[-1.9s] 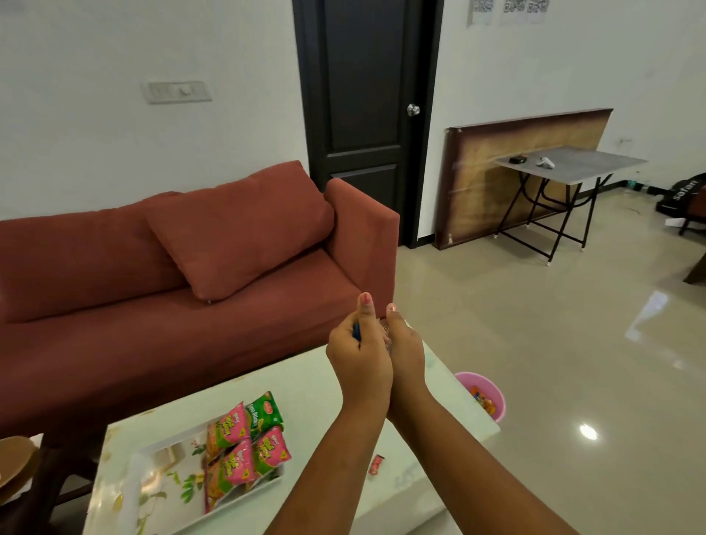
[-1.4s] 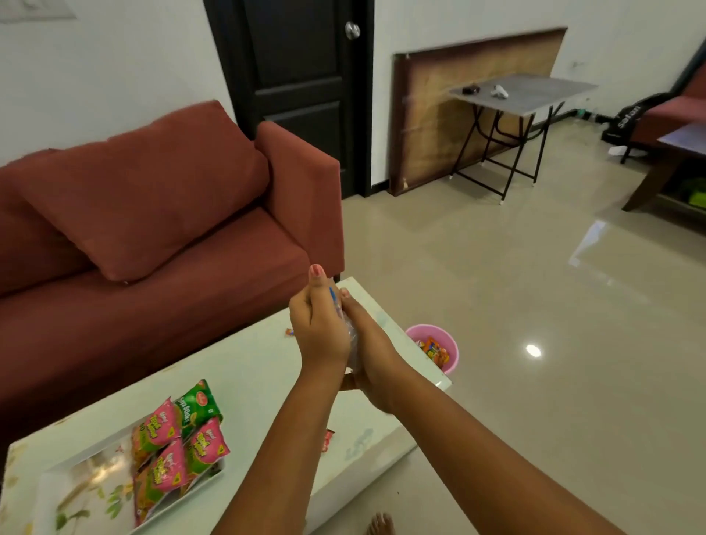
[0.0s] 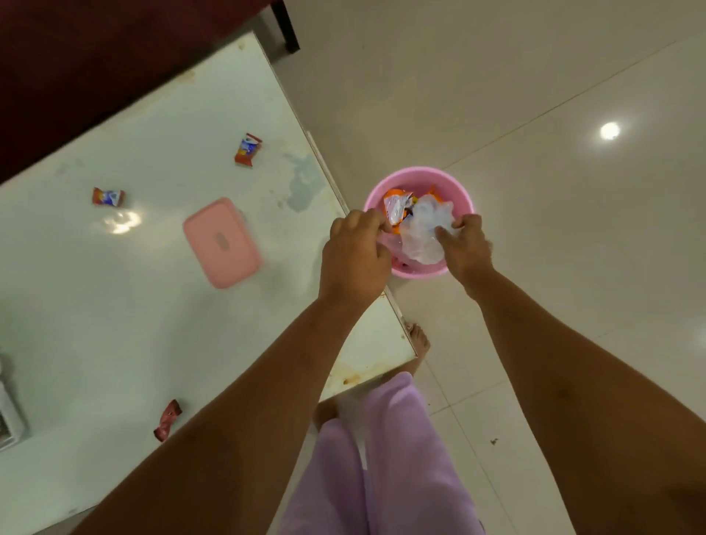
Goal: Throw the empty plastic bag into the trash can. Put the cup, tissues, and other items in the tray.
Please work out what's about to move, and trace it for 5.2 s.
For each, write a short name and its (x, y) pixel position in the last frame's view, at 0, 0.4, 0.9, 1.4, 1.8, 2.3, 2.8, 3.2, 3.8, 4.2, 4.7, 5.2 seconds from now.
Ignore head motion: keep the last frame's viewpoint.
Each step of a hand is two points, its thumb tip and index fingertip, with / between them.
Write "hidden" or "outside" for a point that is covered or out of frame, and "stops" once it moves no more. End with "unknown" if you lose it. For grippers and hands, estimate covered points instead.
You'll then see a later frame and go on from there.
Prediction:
clear plastic bag with blue strip: (425, 229) (423, 222) (421, 241) (395, 241) (388, 250) (388, 250) hidden hidden hidden hidden hidden hidden
left hand: (374, 243)/(385, 227) (399, 196)/(402, 185) (409, 187)/(412, 170) (346, 218)/(345, 176) (126, 334)/(90, 284) outside outside outside outside outside outside outside
right hand: (437, 231)/(451, 224) (429, 250)/(418, 226) (435, 234)/(421, 235) (406, 222)/(394, 200) (162, 290)/(141, 249) outside outside outside outside outside outside outside

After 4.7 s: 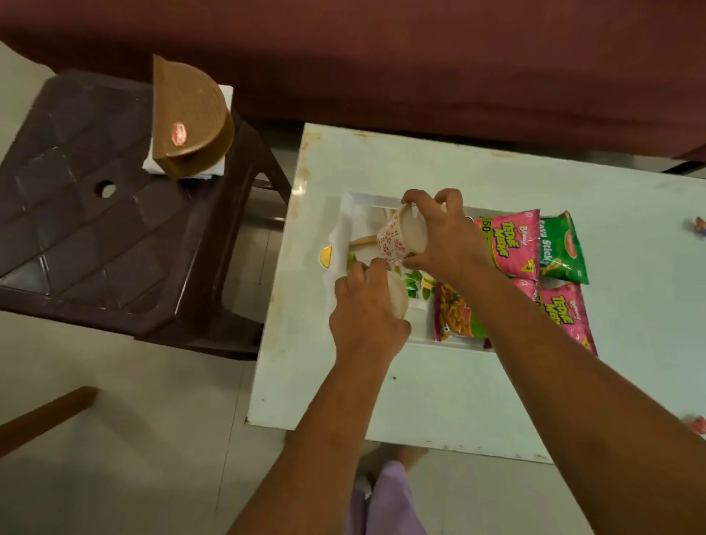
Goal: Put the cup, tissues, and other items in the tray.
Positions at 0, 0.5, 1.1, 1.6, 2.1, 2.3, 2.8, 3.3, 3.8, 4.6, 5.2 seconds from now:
white floral mug: (402, 233) (415, 238) (419, 238) (427, 236) stops
white floral mug: (395, 293) (419, 299) stops
brown napkin holder: (190, 117) (190, 117) (190, 117) (190, 117) (193, 116) (192, 111) (357, 190) (373, 246) (385, 233) stops
white paper tissues: (199, 154) (199, 154) (199, 154) (199, 154) (199, 154) (199, 154) (199, 154) (199, 154) (199, 154) (213, 141) (298, 211)
left hand: (406, 322)/(384, 265) (436, 319)/(402, 272) (455, 310)/(394, 270) (365, 271)/(288, 199) (175, 173)/(152, 138) (168, 141)/(162, 119) (313, 205)/(332, 199) (352, 250)/(359, 239) (270, 201)/(272, 185) (156, 151)/(163, 156) (260, 223)/(252, 183)
right hand: (405, 266)/(408, 204) (413, 268)/(416, 208) (420, 266)/(420, 202) (368, 223)/(375, 167) (177, 149)/(188, 129) (181, 130)/(180, 117) (299, 208)/(324, 175) (330, 288)/(346, 256) (313, 246)/(302, 229) (210, 162)/(218, 153) (303, 225)/(303, 186)

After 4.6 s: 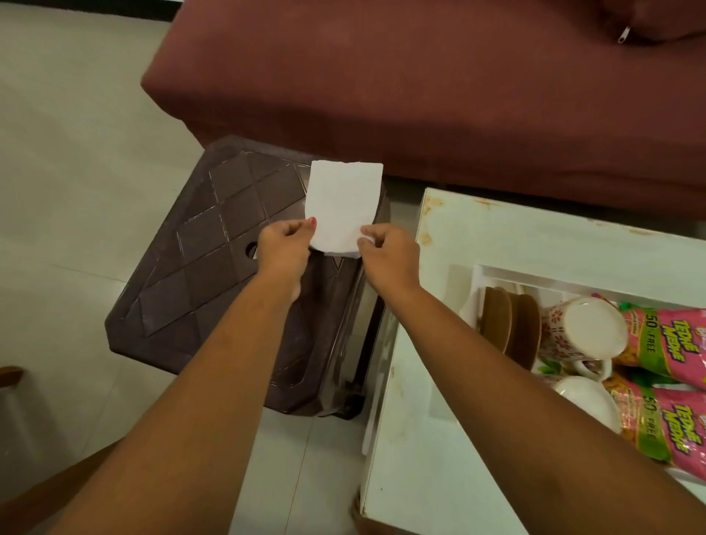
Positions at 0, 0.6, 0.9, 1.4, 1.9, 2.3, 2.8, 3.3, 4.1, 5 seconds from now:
white paper tissues: (343, 205) (431, 284) (525, 322) (504, 305) (495, 303) (492, 307) (489, 304) stops
left hand: (312, 222)/(314, 225) (429, 311)/(423, 268) (528, 358)/(546, 329) (543, 364)/(536, 340) (535, 357)/(519, 330) (535, 354)/(516, 325) (531, 353)/(519, 333) (533, 346)/(513, 341) (544, 326)/(539, 341) (494, 339)/(503, 331)
right hand: (363, 236)/(366, 225) (466, 314)/(467, 271) (552, 386)/(566, 322) (538, 375)/(540, 318) (532, 367)/(533, 322) (529, 364)/(528, 333) (532, 360)/(523, 346) (561, 367)/(533, 340) (573, 347)/(543, 324) (511, 349)/(506, 337)

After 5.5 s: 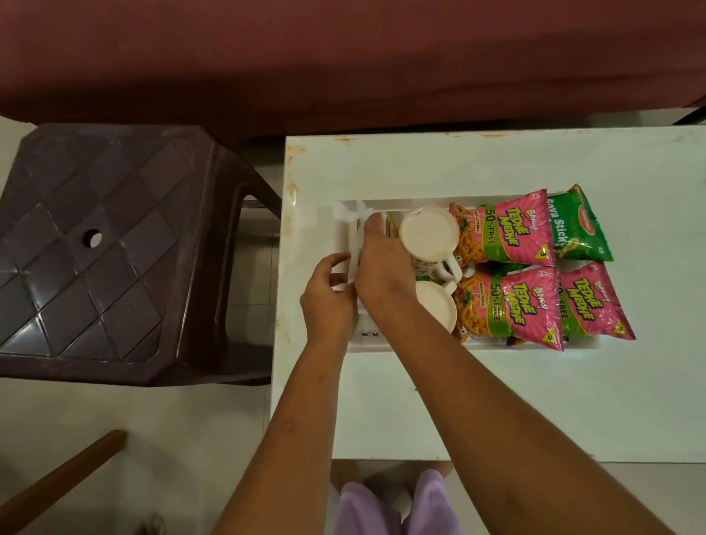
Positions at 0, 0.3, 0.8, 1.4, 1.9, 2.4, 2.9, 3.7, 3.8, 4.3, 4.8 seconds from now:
brown napkin holder: (389, 226) (389, 226) (389, 226) (389, 226) (389, 226) (389, 226) (389, 226) (370, 267) (371, 265) (568, 250) (568, 250)
white paper tissues: (356, 237) (372, 238) (369, 227) (360, 226) (361, 223) (375, 225) (372, 232) (577, 260) stops
white leaf-patterned tray: (463, 272) (463, 272) (463, 272) (463, 272) (463, 272) (463, 272) (463, 272) (466, 274) (466, 274) (460, 282) (477, 282)
left hand: (354, 268)/(344, 251) (368, 253)/(364, 225) (354, 231)/(397, 239) (388, 227)/(398, 248) (355, 235)/(364, 236) (372, 224)/(370, 213) (341, 243)/(339, 230) (350, 258)/(351, 266) (354, 253)/(350, 261) (371, 254)/(346, 263) (389, 253)/(355, 268)
right hand: (368, 253)/(368, 228) (380, 248)/(375, 236) (374, 257)/(368, 249) (357, 273)/(363, 239) (353, 275)/(371, 241) (360, 275)/(373, 238) (358, 284)/(363, 242) (395, 272)/(385, 248) (430, 262)/(418, 239) (603, 262)/(617, 261) (589, 270)/(611, 270)

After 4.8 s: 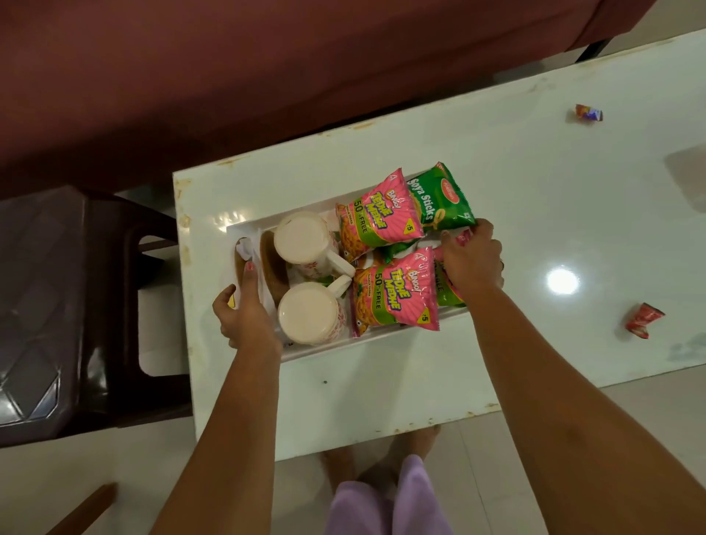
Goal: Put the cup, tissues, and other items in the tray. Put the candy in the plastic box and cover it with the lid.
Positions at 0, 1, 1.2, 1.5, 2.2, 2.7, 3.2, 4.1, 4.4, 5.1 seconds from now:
white leaf-patterned tray: (355, 268) (499, 224) (504, 229) stops
left hand: (249, 262)/(237, 282) (419, 215)/(401, 240) (418, 216)/(404, 232) (523, 217)/(465, 216) outside outside outside (676, 165)/(695, 166) (676, 170)/(694, 169) (680, 213)/(657, 205)
right hand: (450, 232)/(476, 227) (612, 187)/(636, 192) (613, 197)/(636, 198) (653, 204)/(699, 177) outside outside outside outside outside outside

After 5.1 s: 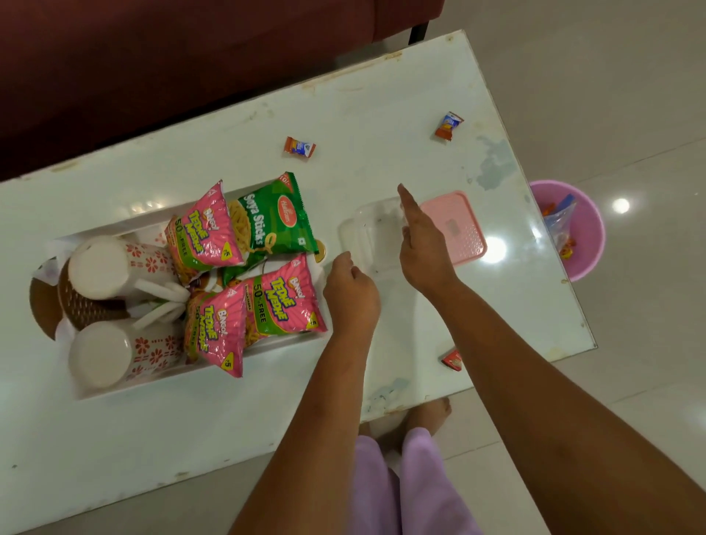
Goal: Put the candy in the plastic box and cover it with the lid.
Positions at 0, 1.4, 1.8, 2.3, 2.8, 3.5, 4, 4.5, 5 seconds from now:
clear plastic box: (383, 234) (383, 234) (383, 234) (383, 234) (383, 234) (383, 234) (383, 234) (383, 234) (396, 241)
red wrapped candy: hidden (376, 303) (364, 241) (377, 248) stops
red wrapped candy: (452, 360) (408, 247) (390, 251) stops
blue and brown wrapped candy: (299, 148) (299, 148) (299, 148) (299, 148) (324, 171) (366, 210) (382, 230) stops
blue and brown wrapped candy: (448, 126) (448, 126) (448, 126) (448, 126) (440, 114) (403, 206) (396, 226) stops
left hand: (353, 268)/(351, 253) (376, 310)/(359, 297) (368, 245)/(352, 245) (369, 196)/(363, 204) (329, 159)/(318, 136) (349, 219)/(365, 195) (365, 240)/(369, 225) (378, 253)/(362, 222) (380, 259)/(363, 229)
right hand: (411, 230)/(403, 188) (407, 256)/(402, 231) (395, 249)/(387, 230) (421, 222)/(408, 191) (430, 149)/(429, 121) (408, 214)/(403, 203) (402, 248)/(397, 236) (439, 231)/(431, 220) (436, 226)/(472, 212)

